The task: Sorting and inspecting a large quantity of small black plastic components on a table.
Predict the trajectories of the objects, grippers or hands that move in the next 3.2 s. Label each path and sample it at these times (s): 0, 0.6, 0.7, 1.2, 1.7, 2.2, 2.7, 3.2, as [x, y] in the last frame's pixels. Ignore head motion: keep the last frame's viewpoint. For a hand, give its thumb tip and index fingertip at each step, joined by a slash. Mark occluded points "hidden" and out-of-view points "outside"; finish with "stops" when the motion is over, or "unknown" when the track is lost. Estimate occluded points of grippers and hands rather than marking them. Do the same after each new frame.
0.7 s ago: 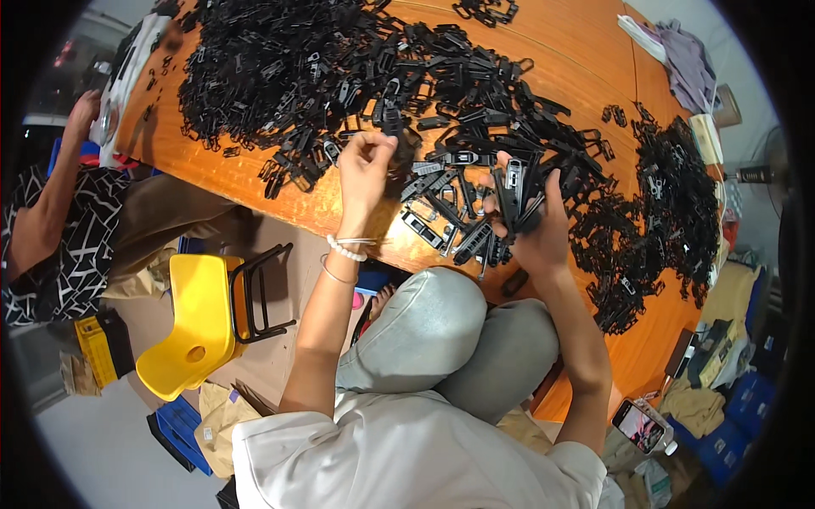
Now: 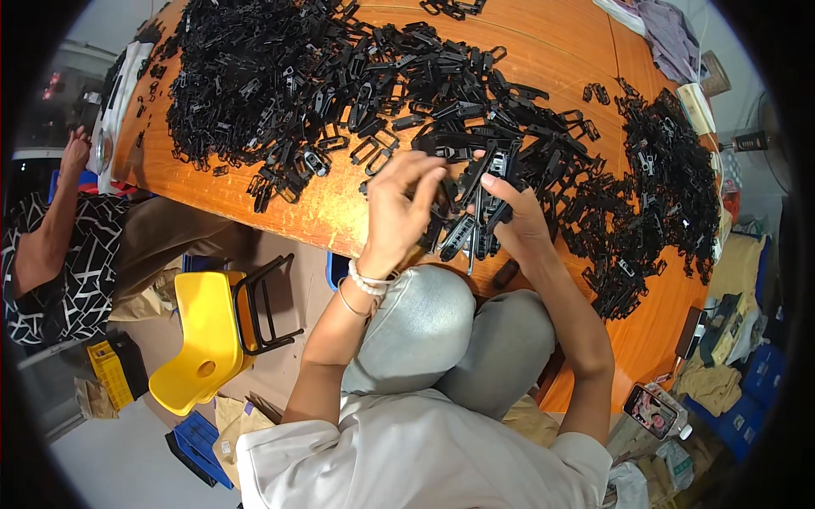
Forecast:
bunch of long black plastic parts: [494, 186] [505, 181] [522, 178] [637, 349] [641, 363] [636, 361] [639, 362] hidden
long black plastic part: hidden hidden hidden [452, 208] [416, 205] hidden hidden hidden
left hand: [436, 172]/[438, 163] [435, 170]/[437, 155] [450, 174]/[455, 158] [450, 186]/[452, 179] [408, 210]/[401, 189] [375, 224]/[368, 210] [353, 210]/[349, 196] [401, 186]/[397, 171]
right hand: [487, 176]/[476, 155] [543, 157]/[491, 144] [564, 157]/[513, 137] [646, 332]/[651, 331] [635, 352]/[645, 360] [632, 357]/[646, 364] [636, 351]/[650, 369] [638, 336]/[657, 342]

